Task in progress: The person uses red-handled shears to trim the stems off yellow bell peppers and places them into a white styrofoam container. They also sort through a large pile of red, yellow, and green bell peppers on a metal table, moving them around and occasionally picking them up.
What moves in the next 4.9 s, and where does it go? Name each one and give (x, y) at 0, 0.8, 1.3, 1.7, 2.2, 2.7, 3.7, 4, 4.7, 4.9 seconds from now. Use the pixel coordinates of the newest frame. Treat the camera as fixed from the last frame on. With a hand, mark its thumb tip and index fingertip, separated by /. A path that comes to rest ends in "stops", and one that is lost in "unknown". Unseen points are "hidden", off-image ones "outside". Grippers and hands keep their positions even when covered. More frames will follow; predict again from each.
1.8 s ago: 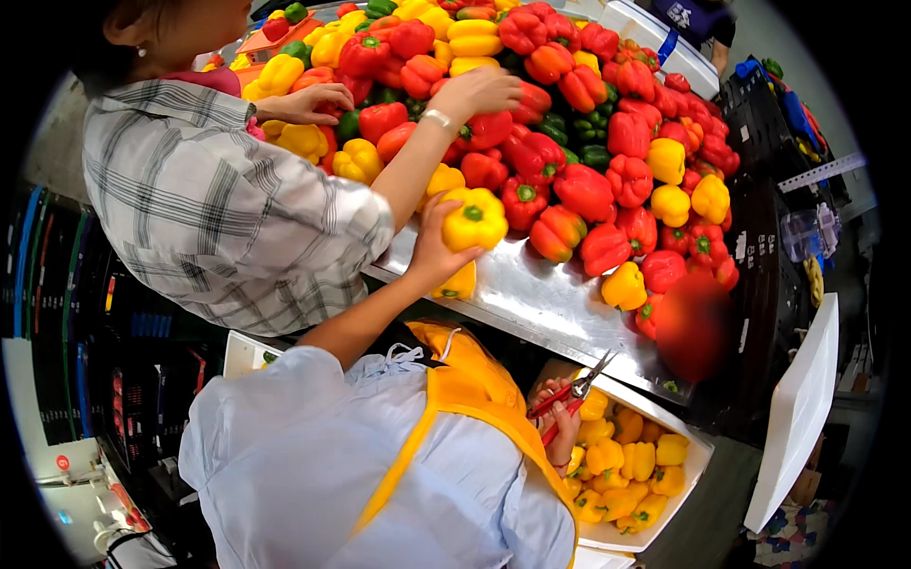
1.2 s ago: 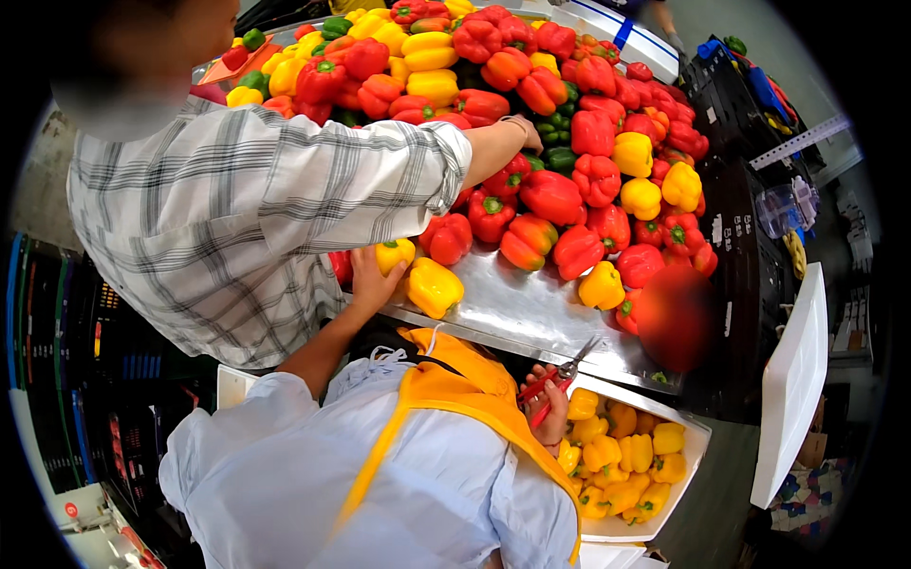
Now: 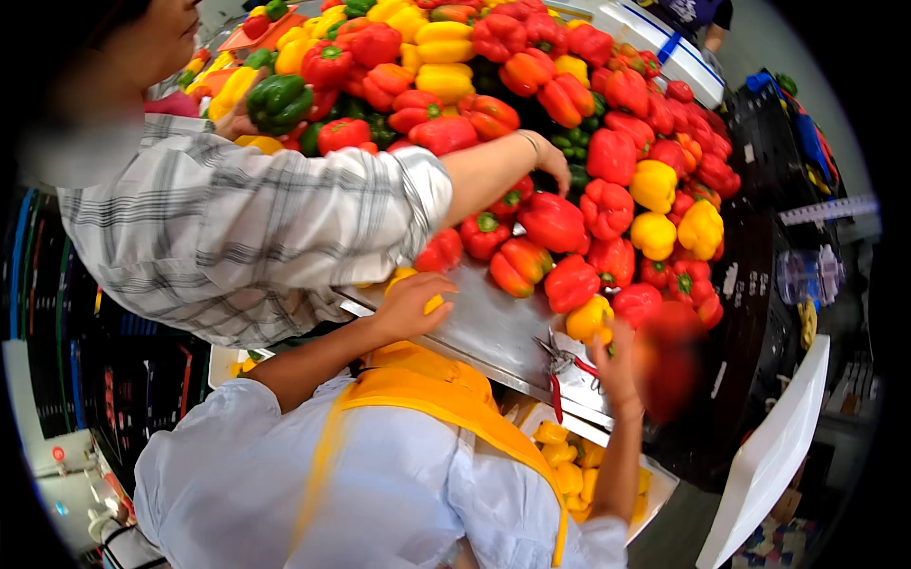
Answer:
lobed green bell pepper: (572, 179) (572, 179) (575, 199) (582, 197) (591, 195) (602, 192) (272, 57) (267, 69) (283, 137) (270, 162)
dark green bell pepper: hidden hidden (612, 171) (612, 171) (612, 171) hidden hidden hidden (617, 202) (620, 186)
red bell pepper: (612, 156) (622, 171) (620, 218) (611, 226) stops
left hand: (449, 306)/(453, 287) (571, 206)/(565, 185) (595, 186)/(548, 171) (599, 206)/(556, 180) (600, 205)/(563, 179) (607, 170)/(608, 189) (266, 52)/(244, 55) (249, 63)/(256, 66) (249, 142)/(272, 129) (240, 165)/(266, 149)
right hand: (595, 338)/(605, 320) (613, 173)/(634, 147) (627, 226)/(645, 196) (636, 188)/(627, 173) (640, 208)/(618, 194) (647, 208)/(633, 203) (627, 214)/(615, 209) (626, 215)/(619, 209) (631, 222)/(614, 179) (635, 207)/(627, 158)

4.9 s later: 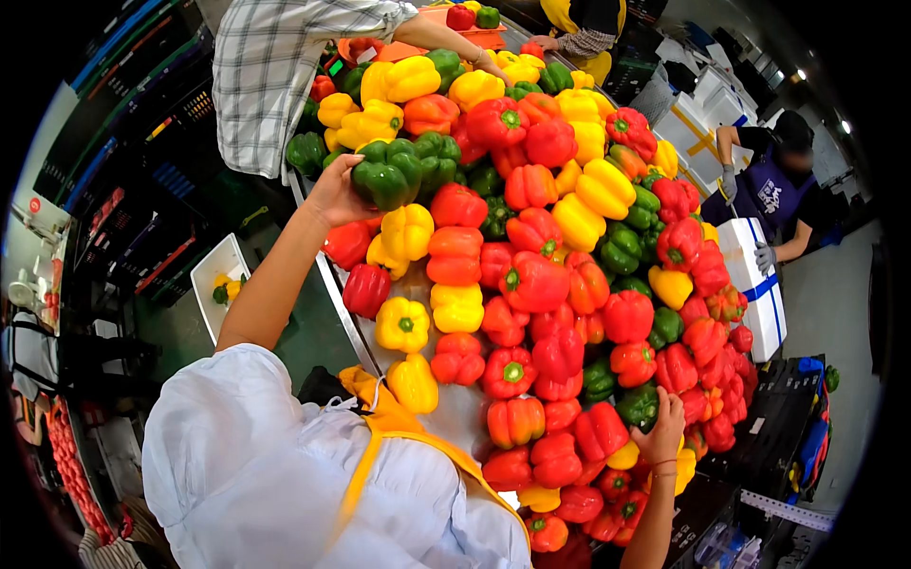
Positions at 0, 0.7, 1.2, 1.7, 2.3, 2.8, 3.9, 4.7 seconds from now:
lobed green bell pepper: (387, 174) (381, 181) (344, 144) (369, 72) (418, 41) (464, 33) hidden hidden
dark green bell pepper: (639, 405) (584, 283) (508, 162) (503, 101) (460, 93) (519, 71) hidden hidden
left hand: (360, 155)/(393, 157) (352, 162)/(387, 166) (319, 130)/(350, 130) (346, 59)/(369, 60) (407, 25)/(418, 28) (465, 27)/(453, 14) (493, 122)/(500, 125) (596, 359)/(590, 341)
right hand: (637, 428)/(662, 388) (596, 294)/(616, 266) (521, 158)/(530, 149) (505, 93)/(527, 89) (459, 103)/(488, 74) (515, 69)/(545, 65) (608, 252)/(605, 251) (590, 388)/(605, 394)

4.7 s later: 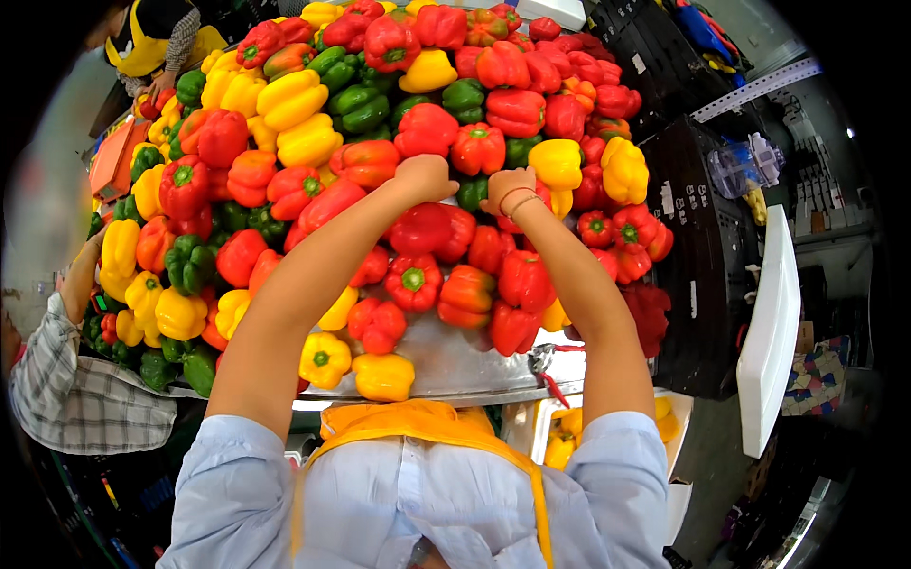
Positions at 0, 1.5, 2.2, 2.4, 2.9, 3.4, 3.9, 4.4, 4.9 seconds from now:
green bell pepper: (471, 192) (104, 166) hidden hidden hidden hidden hidden hidden hidden
large green bell pepper: (521, 151) (516, 151) (512, 156) (511, 157) (522, 156) (346, 132) (229, 198) (252, 220) (254, 222)
green bell pepper: (463, 100) (463, 100) (463, 100) (463, 100) (463, 100) (463, 100) (481, 90) (169, 129) (137, 174)
left hand: (454, 187)/(435, 183) (142, 136)/(135, 134) (158, 139)/(152, 138) (172, 104)/(176, 86) (516, 185)/(504, 121) (292, 142)/(329, 127) (238, 223)/(226, 165) (267, 239)/(247, 191) (277, 249)/(253, 193)
right hand: (484, 204)/(500, 191) (513, 157)/(561, 139) (513, 159)/(553, 145) (503, 161)/(551, 137) (534, 145)/(530, 145) (537, 149)/(547, 150) (479, 87)/(484, 86) (184, 104)/(200, 83) (143, 162)/(156, 135)

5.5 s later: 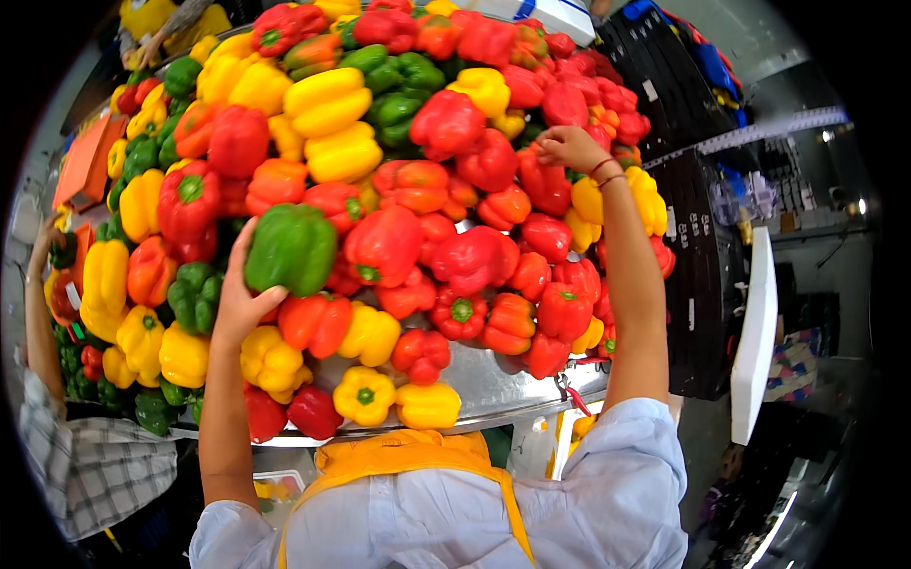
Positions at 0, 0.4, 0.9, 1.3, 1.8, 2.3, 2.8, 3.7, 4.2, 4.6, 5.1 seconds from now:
large green bell pepper: (290, 250) (278, 244) (278, 247) (276, 252) (286, 248) (309, 237) (329, 236) (338, 242) (307, 241) (290, 249) (284, 254)
green bell pepper: hidden hidden hidden (497, 141) (491, 91) (115, 156) (89, 235) hidden hidden hidden hidden
yellow bell pepper: (589, 198) (589, 198) (589, 198) (589, 198) (589, 198) (589, 198) (589, 198) (589, 198) (589, 198) (589, 198) (594, 241)
left hand: (284, 289)/(257, 220) (259, 272)/(243, 217) (263, 275)/(244, 220) (261, 279)/(241, 226) (282, 282)/(255, 218) (315, 276)/(274, 210) (337, 266)/(294, 206) (348, 261)/(310, 203) (307, 280)/(271, 219) (282, 277)/(254, 219) (578, 183)/(550, 160)
right hand: (536, 129)/(533, 134) (520, 161)/(520, 142) (477, 146)/(487, 155) (491, 144)/(490, 147) (524, 66)/(466, 86) (105, 133)/(122, 153) (81, 251)/(90, 209) (89, 253)/(87, 228) (438, 39)/(425, 40) (588, 158)/(596, 149) (592, 197)/(600, 182)

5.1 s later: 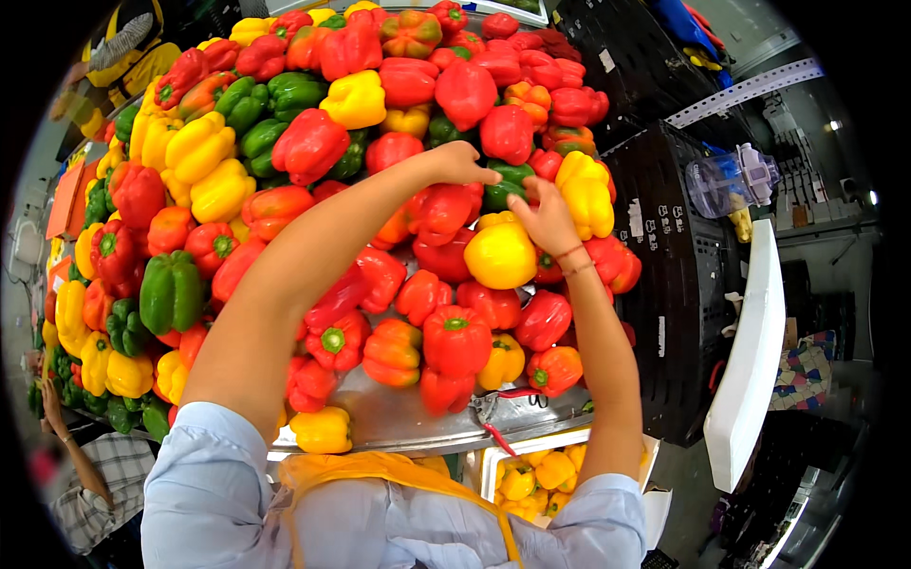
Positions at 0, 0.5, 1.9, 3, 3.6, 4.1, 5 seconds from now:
dark green bell pepper: (505, 185) (502, 192) (201, 173) (89, 302) stops
green bell pepper: hidden hidden (490, 99) (156, 195) (162, 221) (135, 235) (130, 241)
left hand: (494, 183)/(470, 160) (506, 193)/(503, 174) (160, 196)/(202, 172) (82, 319)/(80, 302) (122, 301)/(89, 281) (145, 249)/(127, 219) (407, 182)/(393, 154)
right hand: (512, 198)/(527, 179) (524, 184)/(527, 168) (536, 84)/(502, 84) (147, 166)/(145, 206) (163, 186)/(178, 193) (448, 90)/(466, 79) (462, 161)/(466, 124)

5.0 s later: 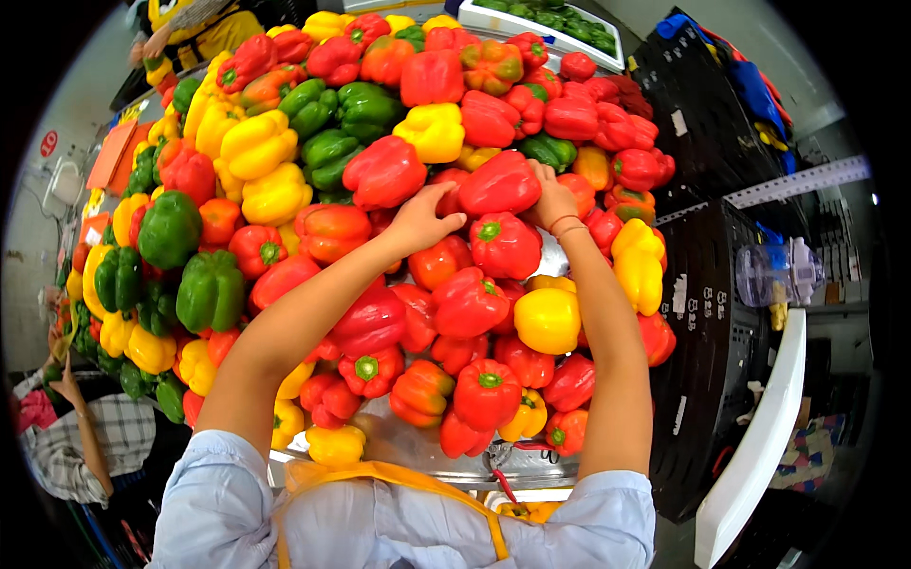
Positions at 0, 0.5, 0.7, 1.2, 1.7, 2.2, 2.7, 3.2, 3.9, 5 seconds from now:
dark green bell pepper: (120, 277) (120, 277) (120, 277) (120, 277) (122, 282) (141, 268) (107, 223) (158, 134) hidden hidden
green bell pepper: (169, 228) (169, 228) (169, 228) (169, 228) (169, 228) (169, 228) (169, 228) (169, 228) (140, 167) hidden
small green bell pepper: (547, 152) (570, 138) (543, 123) (298, 149) (240, 120) (210, 106) (181, 115) hidden hidden hidden
long red bell pepper: (500, 185) (396, 192) hidden hidden hidden hidden hidden hidden hidden hidden
left hand: (462, 220)/(452, 187) (409, 243)/(411, 230) (360, 227)/(360, 221) (200, 294)/(188, 277) (123, 316)/(90, 294) (144, 299)/(110, 261) (89, 251)/(88, 220) (138, 132)/(137, 141) (127, 247)/(127, 213) (213, 308)/(212, 241)
right hand: (518, 202)/(528, 165) (577, 135)/(578, 143) (563, 117)/(541, 125) (282, 129)/(276, 163) (212, 115)/(230, 129) (197, 91)/(179, 138) (165, 102)/(170, 131) (158, 211)/(165, 171) (132, 148)/(146, 154) (227, 327)/(207, 263)

